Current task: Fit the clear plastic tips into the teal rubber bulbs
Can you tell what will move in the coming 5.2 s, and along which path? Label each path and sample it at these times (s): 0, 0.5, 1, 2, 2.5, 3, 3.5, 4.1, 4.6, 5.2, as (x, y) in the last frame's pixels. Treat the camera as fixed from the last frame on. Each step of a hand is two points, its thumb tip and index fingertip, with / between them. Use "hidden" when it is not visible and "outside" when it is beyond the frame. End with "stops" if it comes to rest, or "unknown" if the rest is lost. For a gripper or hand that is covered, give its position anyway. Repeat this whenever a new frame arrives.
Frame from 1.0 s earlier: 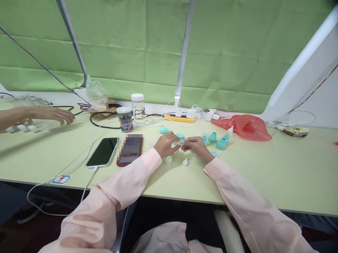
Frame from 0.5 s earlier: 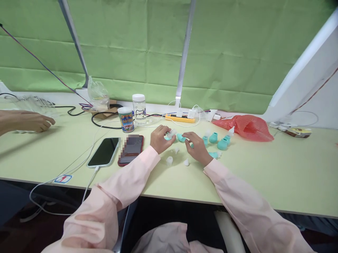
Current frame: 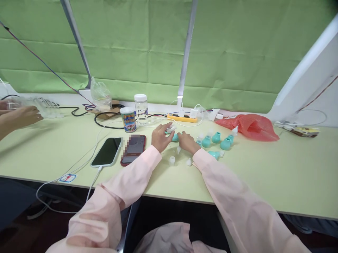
teal rubber bulb: (182, 136) (181, 136) (187, 142) (183, 150) (184, 148) (185, 152) (185, 154) (189, 153) (195, 144) (194, 144)
clear plastic collar: (171, 129) (164, 127) (178, 138) (177, 145) (177, 146) hidden hidden (179, 144) (191, 134) (187, 140)
clear plastic pointed tip: (189, 162) (189, 162) (189, 162) (189, 162) (189, 162) (189, 162) (189, 162) (189, 162) (188, 162) (181, 143)
left hand: (173, 132)/(173, 123) (170, 128)/(167, 123) (178, 132)/(177, 135) (176, 138)/(171, 145) (174, 138)/(171, 148) (175, 137)/(172, 148) (175, 137)/(174, 148) (176, 133)/(177, 145) (189, 163)/(191, 158) (179, 136)/(177, 133)
right hand: (183, 141)/(179, 136) (182, 140)/(179, 133) (188, 147)/(187, 138) (183, 150)/(181, 147) (180, 151)/(183, 144) (177, 153)/(178, 146) (177, 154)/(176, 147) (181, 146)/(181, 147) (193, 140)/(193, 136) (186, 143)/(188, 140)

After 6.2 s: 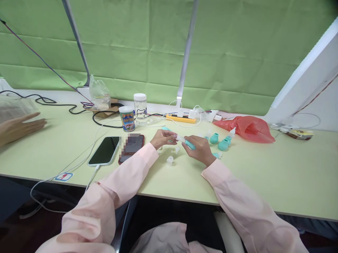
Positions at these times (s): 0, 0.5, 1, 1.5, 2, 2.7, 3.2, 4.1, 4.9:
teal rubber bulb: (190, 144) (189, 146) (193, 143) (210, 136) (190, 146) (192, 146) (186, 143) (185, 141) (185, 141)
clear plastic collar: (183, 140) (182, 143) (185, 140) (204, 126) (184, 139) (183, 138) (185, 132) hidden hidden
clear plastic pointed tip: (178, 138) (178, 141) (180, 138) (202, 120) (180, 136) (180, 134) (185, 129) hidden hidden
left hand: (178, 137)/(178, 136) (177, 140)/(178, 139) (180, 137)/(181, 134) (180, 136)/(180, 131) (182, 134)/(182, 137) (183, 135)/(186, 134) (175, 128)/(179, 125) (168, 146)/(169, 144) (165, 145)/(166, 146)
right hand: (185, 144)/(183, 139) (184, 146)/(182, 142) (184, 143)/(183, 138) (207, 124)/(202, 125) (185, 141)/(182, 140) (186, 138)/(185, 140) (185, 138)/(183, 135) (186, 139)/(185, 126) (179, 146)/(176, 136)

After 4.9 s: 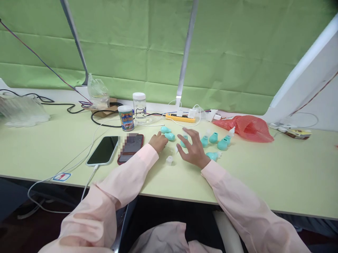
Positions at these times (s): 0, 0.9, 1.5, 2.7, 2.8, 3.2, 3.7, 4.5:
clear plastic collar: (170, 160) (178, 147) (181, 144) stops
left hand: (165, 145)/(165, 146) (176, 144)/(178, 143) (176, 146)/(181, 140) (177, 145)/(179, 139) (176, 145)/(179, 141) (177, 145)/(179, 140) (178, 147)/(179, 144) (180, 141)/(181, 140)
right hand: (179, 146)/(176, 136) (175, 150)/(175, 146) (178, 145)/(177, 142) (179, 144)/(179, 141) (179, 144)/(178, 142) (179, 144)/(178, 143) (179, 145)/(178, 144) (180, 145)/(178, 138)

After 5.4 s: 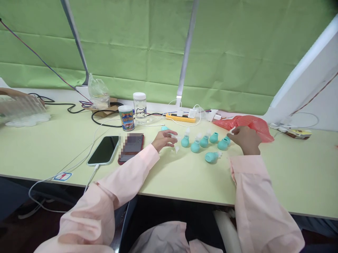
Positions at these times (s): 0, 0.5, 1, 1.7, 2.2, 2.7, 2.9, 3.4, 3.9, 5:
teal rubber bulb: (223, 145) (223, 144) (220, 131) (197, 139) (193, 144) (191, 146) stops
clear plastic collar: (174, 136) (174, 136) (174, 136) (178, 137) (182, 142) (181, 143) (181, 143) (181, 145) (186, 139) (184, 142)
clear plastic pointed tip: (177, 149) (177, 149) (177, 149) (177, 149) (177, 149) (177, 149) (177, 149) (177, 149) (177, 149) (174, 132)
left hand: (178, 141)/(177, 135) (177, 140)/(177, 135) (177, 139)/(177, 134) (180, 137)/(180, 137) (182, 141)/(182, 140) (184, 144)/(183, 142) (185, 146)/(184, 143) (185, 148)/(185, 144) (171, 139)/(177, 135) (177, 134)/(176, 133)
right hand: (228, 135)/(232, 133) (224, 145)/(226, 141) (227, 128)/(229, 129) (192, 142)/(196, 135) (187, 147)/(189, 142) (185, 149)/(189, 144) (183, 150)/(187, 145) (184, 153)/(183, 147) (186, 146)/(184, 143) (184, 147)/(186, 149)

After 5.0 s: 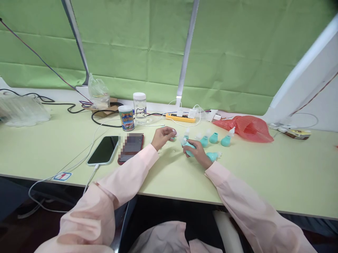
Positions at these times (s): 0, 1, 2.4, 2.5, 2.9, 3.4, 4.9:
teal rubber bulb: (189, 148) (187, 148) (219, 136) (224, 138) (228, 146) stops
teal rubber bulb: (172, 138) (172, 138) (172, 138) (172, 138) (169, 135) (169, 139) (192, 146)
clear plastic collar: (184, 142) (182, 142) (218, 126) (222, 127) (231, 137) (235, 136) (234, 140)
clear plastic pointed tip: (174, 132) (178, 138) (218, 120) (221, 122) (232, 131) hidden (237, 136)
left hand: (177, 134)/(176, 133) (177, 136)/(178, 136) (166, 140)/(169, 135) (165, 142)/(169, 135) (170, 143)/(177, 136) (169, 143)/(172, 137) (172, 146)/(174, 142)
right hand: (184, 147)/(185, 149) (182, 147)/(183, 147) (213, 131)/(214, 128) (219, 132)/(221, 130) (227, 142)/(229, 140) (229, 135)/(238, 128) (189, 151)/(191, 145)

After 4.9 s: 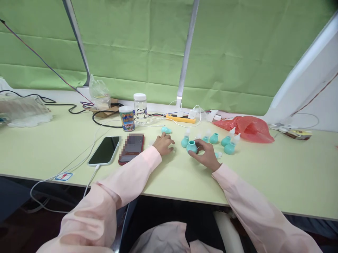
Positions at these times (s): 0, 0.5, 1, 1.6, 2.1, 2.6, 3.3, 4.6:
teal rubber bulb: (192, 147) (187, 154) stops
clear plastic collar: hidden hidden (160, 147) (157, 145) (169, 138) (178, 141) stops
left hand: (172, 147)/(174, 143) (164, 144)/(166, 141) (162, 139)/(164, 138) (151, 148)/(157, 143) (173, 138)/(174, 133) (176, 141)/(177, 137) (178, 141)/(172, 134) (179, 140)/(177, 137)
right hand: (189, 152)/(191, 145) (186, 156)/(186, 150) (177, 154)/(174, 151) (175, 153)/(170, 155) (176, 142)/(173, 142) (184, 144)/(183, 142) (185, 143)/(184, 142) (179, 146)/(179, 142)

